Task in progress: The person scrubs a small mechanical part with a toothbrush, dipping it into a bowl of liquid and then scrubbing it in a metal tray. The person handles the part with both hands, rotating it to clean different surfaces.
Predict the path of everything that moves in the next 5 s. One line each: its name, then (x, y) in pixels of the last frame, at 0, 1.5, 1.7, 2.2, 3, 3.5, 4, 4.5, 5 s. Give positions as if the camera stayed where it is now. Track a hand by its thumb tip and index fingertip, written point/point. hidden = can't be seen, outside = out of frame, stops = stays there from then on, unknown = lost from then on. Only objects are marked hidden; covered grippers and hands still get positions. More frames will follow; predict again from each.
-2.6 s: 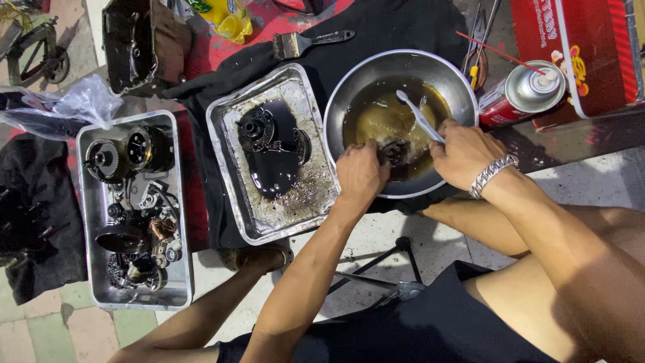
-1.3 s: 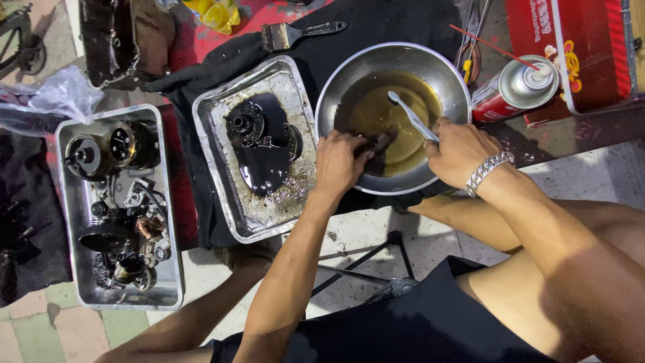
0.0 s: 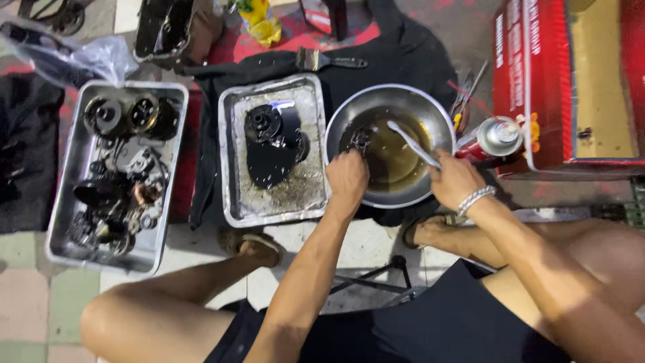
white toothbrush: (414, 146) (321, 199) (331, 207) (328, 204) (331, 206) (408, 151) (394, 142) (393, 154) (390, 153)
small dark curved metal part: (360, 140) (376, 154) (376, 154) (376, 154) (376, 154) (376, 154) (373, 151) (372, 147) (372, 145)
left hand: (361, 159)/(356, 161) (265, 186)/(262, 183) (265, 187)/(261, 184) (266, 188)/(262, 185) (267, 189)/(262, 185) (327, 174)/(317, 165) (366, 158)/(358, 156) (367, 158)/(359, 153) (366, 157)/(360, 151)
right hand: (432, 170)/(439, 150) (339, 222)/(336, 201) (349, 229)/(348, 208) (343, 226)/(342, 204) (354, 230)/(356, 218) (423, 182)/(428, 163) (409, 162)/(415, 158) (412, 175)/(411, 169) (407, 173)/(408, 168)

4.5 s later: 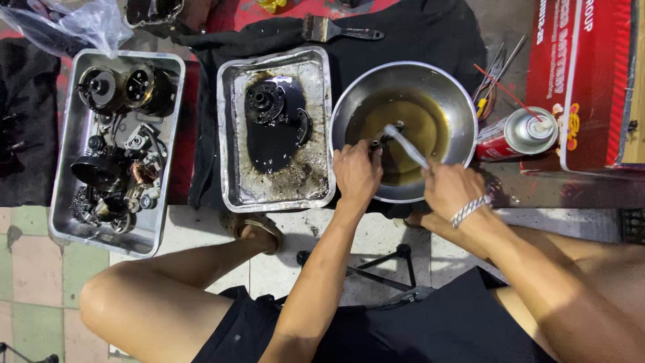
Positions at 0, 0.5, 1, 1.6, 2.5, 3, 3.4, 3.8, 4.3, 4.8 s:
white toothbrush: (407, 147) (404, 146) (399, 153) (395, 150) (389, 148) (394, 156) (395, 161) (395, 153) (390, 157) (392, 162)
small dark curved metal part: (385, 137) (385, 135) (383, 132) (384, 131) (380, 133) (377, 133) (379, 133) (388, 143) (383, 146) (378, 151)
right hand: (426, 173)/(426, 164) (421, 170)/(423, 163) (417, 179)/(418, 169) (408, 177)/(413, 175) (404, 177)/(396, 151) (409, 183)/(398, 152) (415, 193)/(404, 159) (423, 197)/(407, 157) (408, 197)/(401, 166) (411, 201)/(400, 166)

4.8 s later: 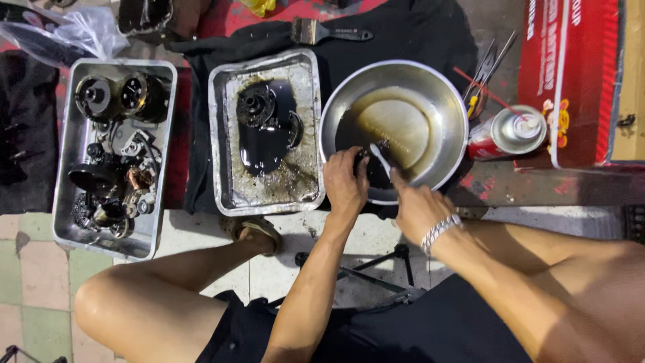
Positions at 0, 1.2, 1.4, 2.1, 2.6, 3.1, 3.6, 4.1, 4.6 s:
white toothbrush: (384, 163) (398, 166) (396, 163) (418, 167) (424, 163) (423, 161) (424, 156) (410, 155) (390, 160)
small dark curved metal part: (371, 152) (378, 157) (380, 157) (369, 158) (368, 167) (360, 148) (375, 152) (372, 157) (369, 157)
left hand: (365, 159)/(359, 148) (365, 165)/(366, 152) (365, 166)/(368, 154) (351, 168)/(353, 155) (345, 174)/(353, 160) (350, 148)/(343, 141) (365, 159)/(359, 159) (367, 166)/(358, 152) (364, 163)/(354, 155)
right hand: (403, 202)/(392, 167) (416, 190)/(405, 169) (412, 186)/(402, 165) (432, 183)/(425, 168) (434, 177)/(425, 160) (433, 177)/(426, 160) (435, 172)/(427, 156) (422, 173)/(415, 154) (407, 191)/(398, 166)

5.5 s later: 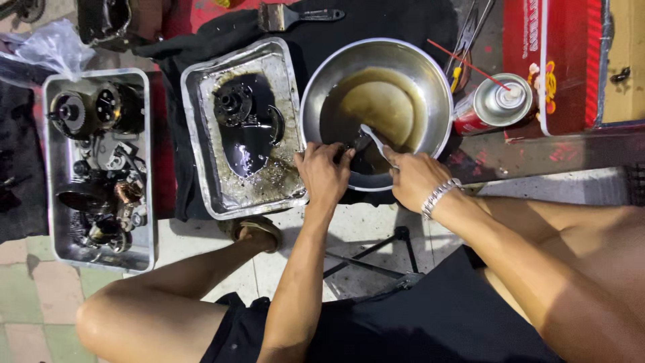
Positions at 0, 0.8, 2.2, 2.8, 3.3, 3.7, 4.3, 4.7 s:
white toothbrush: (379, 144) (385, 149) (376, 148) (368, 153) (372, 160) (376, 147) (376, 149) (395, 136)
left hand: (352, 151)/(341, 147) (353, 156)/(343, 146) (353, 155)/(348, 143) (357, 157)/(347, 147) (355, 156)/(346, 145) (356, 155)/(347, 142) (354, 154)/(352, 139) (348, 134)/(339, 135)
right hand: (397, 175)/(387, 151) (403, 170)/(388, 149) (395, 176)/(380, 152) (388, 184)/(376, 157) (388, 189)/(378, 161) (400, 180)/(389, 154) (393, 174)/(383, 148) (409, 162)/(400, 136)

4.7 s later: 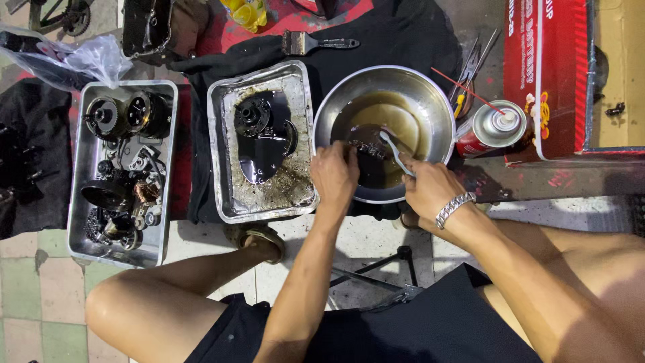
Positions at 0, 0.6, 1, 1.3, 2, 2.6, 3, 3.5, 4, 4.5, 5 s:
white toothbrush: (396, 153) (399, 152) (382, 164) (374, 162) (380, 148) (385, 156) (379, 154) (372, 169) (377, 159) (381, 166) (380, 157)
left hand: (353, 149)/(345, 150) (364, 159)/(356, 160) (363, 153)/(356, 160) (359, 152)/(351, 162) (357, 153)/(350, 154) (366, 165)/(357, 168) (365, 165)/(358, 167) (366, 162)/(357, 161) (361, 159)/(355, 160) stops
right hand: (408, 178)/(401, 153) (410, 175)/(403, 150) (396, 191)/(386, 167) (388, 190)/(380, 164) (391, 176)/(384, 151) (384, 176)/(387, 163) (378, 176)/(383, 164) (381, 204)/(380, 175) (395, 190)/(386, 165) (408, 197)/(391, 165) (411, 190)/(394, 161)

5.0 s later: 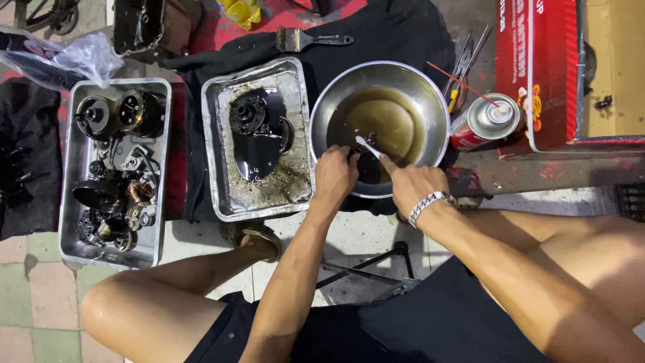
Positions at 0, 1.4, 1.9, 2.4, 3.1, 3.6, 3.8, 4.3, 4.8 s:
white toothbrush: (375, 152) hidden (373, 150) (357, 149) (380, 166) (377, 170) (377, 162) stops
round steel bowl: (379, 129) (370, 128) (368, 127) (361, 124) (394, 130) stops
left hand: (357, 154)/(349, 157) (369, 155)/(360, 150) (372, 155)/(363, 153) (369, 156)/(362, 151) (366, 165)/(360, 160) (360, 160)/(359, 155) stops

